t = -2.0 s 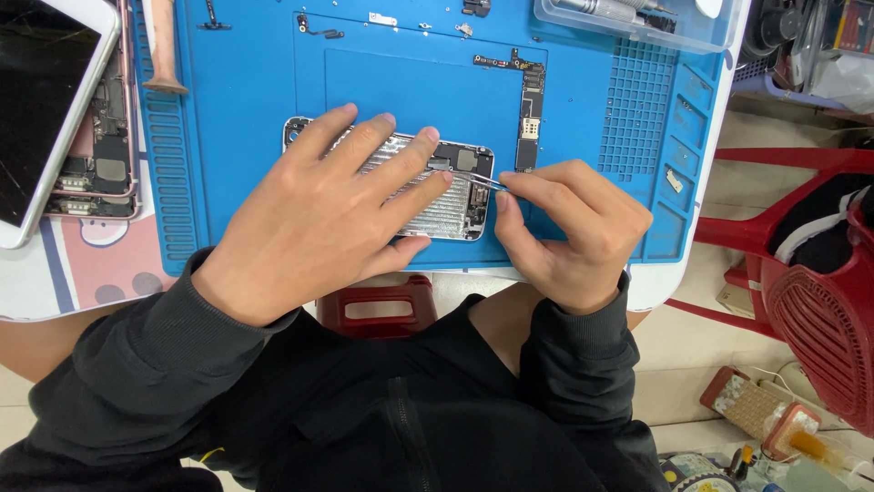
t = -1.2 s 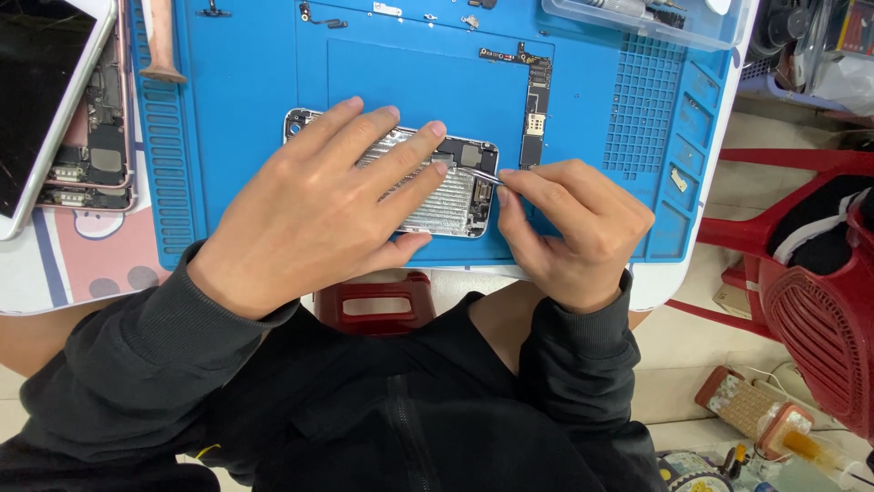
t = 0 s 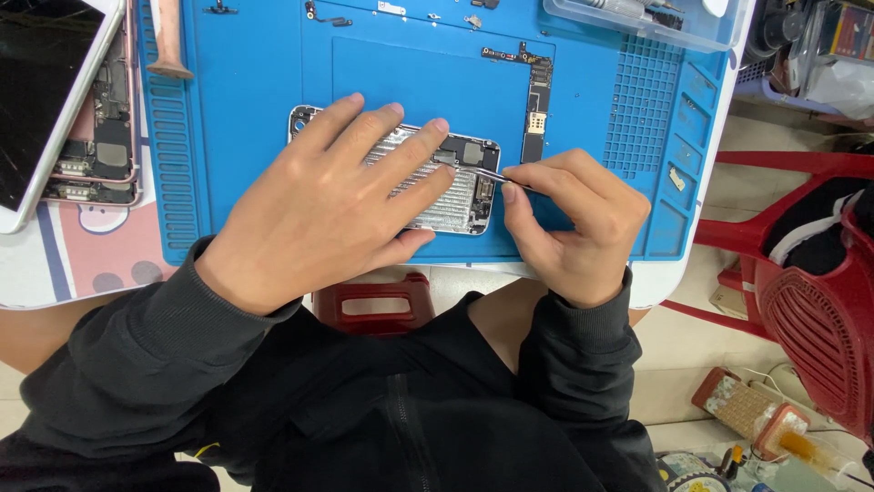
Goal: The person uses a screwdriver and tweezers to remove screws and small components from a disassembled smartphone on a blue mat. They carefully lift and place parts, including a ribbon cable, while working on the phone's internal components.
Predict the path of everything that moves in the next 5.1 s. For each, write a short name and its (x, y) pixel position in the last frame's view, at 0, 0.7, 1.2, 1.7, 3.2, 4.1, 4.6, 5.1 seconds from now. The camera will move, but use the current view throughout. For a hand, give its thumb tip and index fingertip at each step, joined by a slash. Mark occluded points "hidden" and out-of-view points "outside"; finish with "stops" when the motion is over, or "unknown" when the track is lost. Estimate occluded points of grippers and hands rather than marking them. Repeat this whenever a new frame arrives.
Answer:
left hand: (431, 226)/(436, 168) (433, 224)/(436, 170) (433, 228)/(444, 163) (433, 224)/(443, 163) (432, 222)/(436, 163) (436, 234)/(427, 159) (455, 208)/(449, 165) (455, 179)/(444, 168)
right hand: (509, 175)/(507, 175) (502, 177)/(502, 175) (503, 176)/(501, 173) (505, 178)/(507, 173) (506, 177)/(505, 174) (504, 180)/(505, 174) (506, 178)/(504, 175) (525, 185)/(526, 182)

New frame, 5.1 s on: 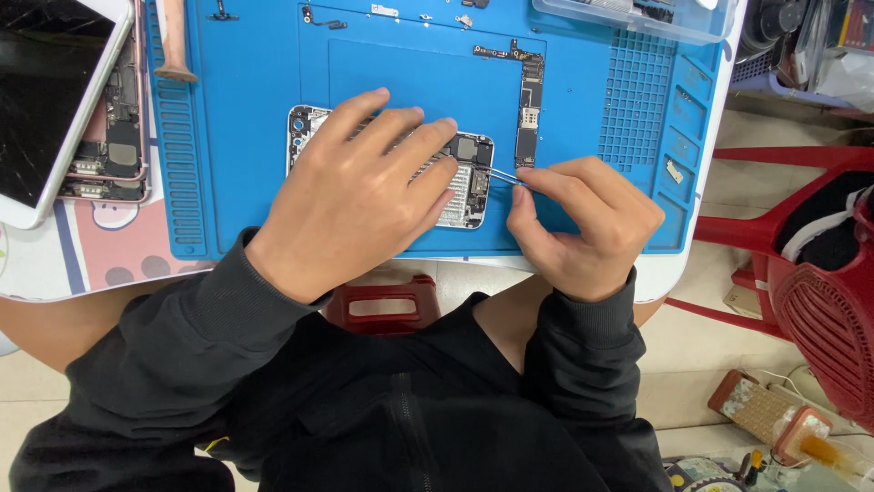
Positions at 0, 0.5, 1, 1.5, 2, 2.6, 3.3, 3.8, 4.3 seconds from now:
curved metal tweezers: (516, 180) (518, 180) (517, 178) (514, 183) (514, 185) (511, 185) (512, 184) (498, 185) (494, 180)
left hand: (449, 174)/(439, 163) (457, 139)/(450, 155) (455, 143)/(450, 162) (449, 149)/(455, 164) (451, 157)/(455, 168) (451, 155)/(458, 164) (454, 152)/(435, 162) (440, 149)/(422, 173) (433, 151)/(427, 169)
right hand: (518, 177)/(519, 175) (516, 176)/(517, 173) (518, 174)/(518, 171) (515, 179)/(516, 177) (515, 181)/(516, 181) (511, 181)/(515, 181) (512, 182)/(514, 180) (497, 186)/(501, 178) (497, 182)/(498, 176)

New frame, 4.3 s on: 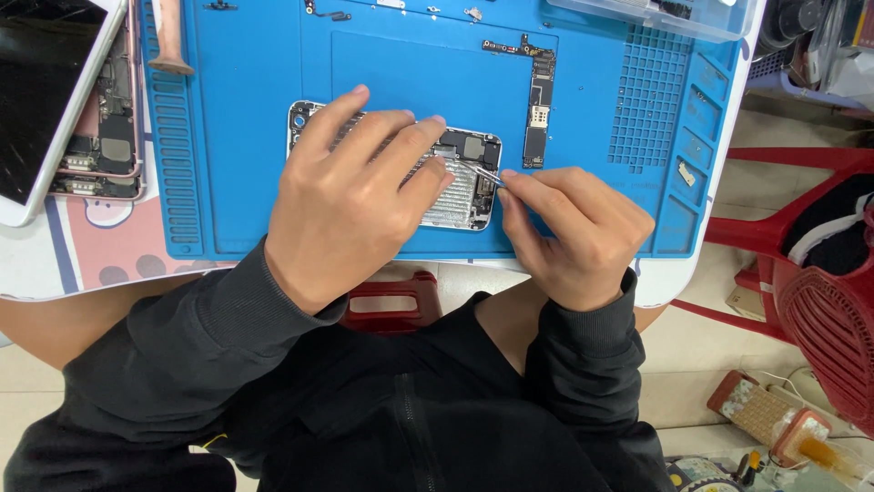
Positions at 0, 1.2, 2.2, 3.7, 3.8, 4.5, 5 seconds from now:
curved metal tweezers: (501, 182) (504, 178) (500, 179) (503, 216) (503, 216) (499, 225) (504, 215)
left hand: (439, 150)/(432, 169) (434, 147)/(437, 168) (426, 145)/(434, 168) (430, 153)/(436, 160) (432, 156)/(437, 160) (425, 142)/(433, 144) (403, 126)/(412, 176)
right hand: (505, 183)/(506, 178) (502, 173)/(498, 170) (501, 172)/(497, 168) (488, 177)/(462, 166) (483, 178)/(461, 164) (465, 180)/(463, 161) (473, 179)/(460, 163)

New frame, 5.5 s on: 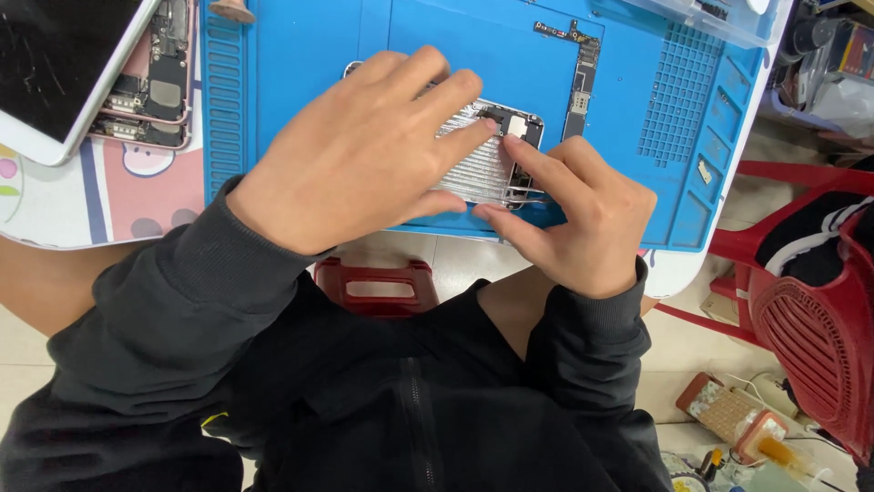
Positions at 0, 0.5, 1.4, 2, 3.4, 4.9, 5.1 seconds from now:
opened silver phone housing: (437, 137) (451, 131) (462, 124) (462, 123) (455, 124) (469, 116) (470, 116)
curved metal tweezers: (549, 198) (575, 167) (573, 133) (567, 125) (571, 158) (569, 149) (569, 150)
left hand: (457, 206)/(463, 124) (434, 106)/(435, 138) (441, 108)/(447, 128) (447, 105)/(441, 133) (454, 99)/(432, 148) (449, 97)/(464, 117) (441, 80)/(434, 131)
right hand: (473, 203)/(509, 142) (549, 167)/(530, 130) (528, 128)/(524, 131) (522, 121)/(524, 129) (524, 120)/(519, 123) (543, 117)/(523, 121) (557, 124)/(525, 124)

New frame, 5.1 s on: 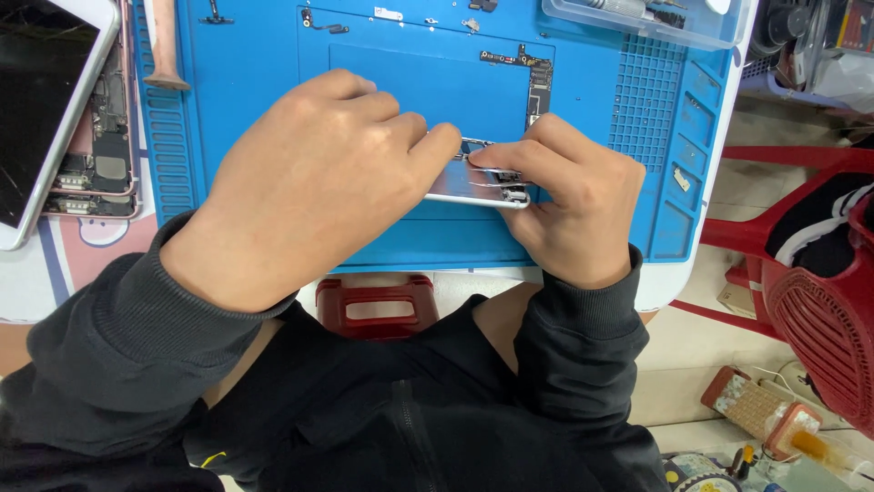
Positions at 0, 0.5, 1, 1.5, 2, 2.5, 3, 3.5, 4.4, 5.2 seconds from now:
opened silver phone housing: (421, 156) (399, 175) stops
curved metal tweezers: (527, 179) (516, 208) (513, 219) (550, 192) (504, 185) (502, 183) stops
left hand: (387, 125)/(382, 177) (429, 184)/(420, 179) (419, 230)/(422, 187) (412, 229)/(431, 169) (421, 240)/(430, 170) (423, 243)/(417, 174) (423, 236)/(430, 170) (425, 235)/(436, 174) (428, 234)/(438, 173) (427, 231)/(434, 179)
right hand: (513, 153)/(478, 157) (517, 164)/(475, 173) (433, 257)/(471, 178) (532, 189)/(531, 176) (497, 183)/(497, 178) (498, 179)/(499, 177) stops

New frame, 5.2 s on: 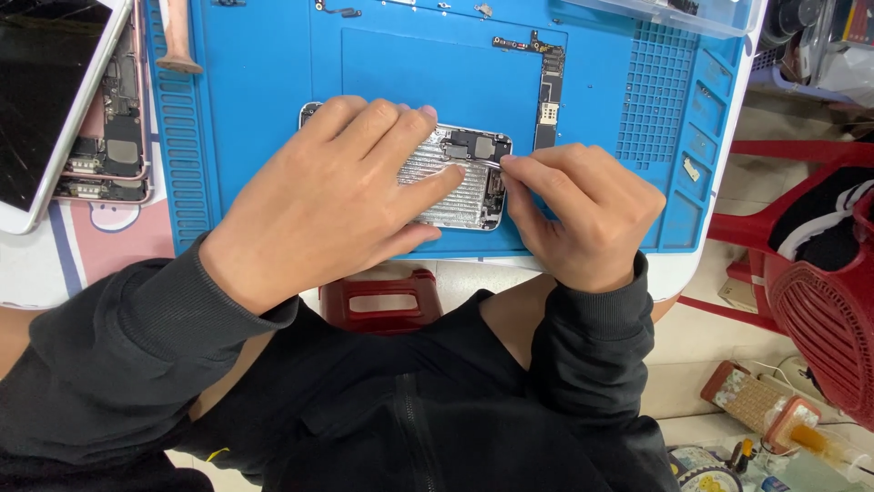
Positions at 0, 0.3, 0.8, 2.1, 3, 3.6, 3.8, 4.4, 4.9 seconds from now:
left hand: (437, 218)/(445, 165) (455, 213)/(437, 151) (445, 122)/(435, 166) (433, 128)/(452, 157) (442, 156)/(454, 159) (455, 176)/(442, 183) (460, 208)/(451, 174) (453, 196)/(464, 156) (458, 203)/(474, 160)

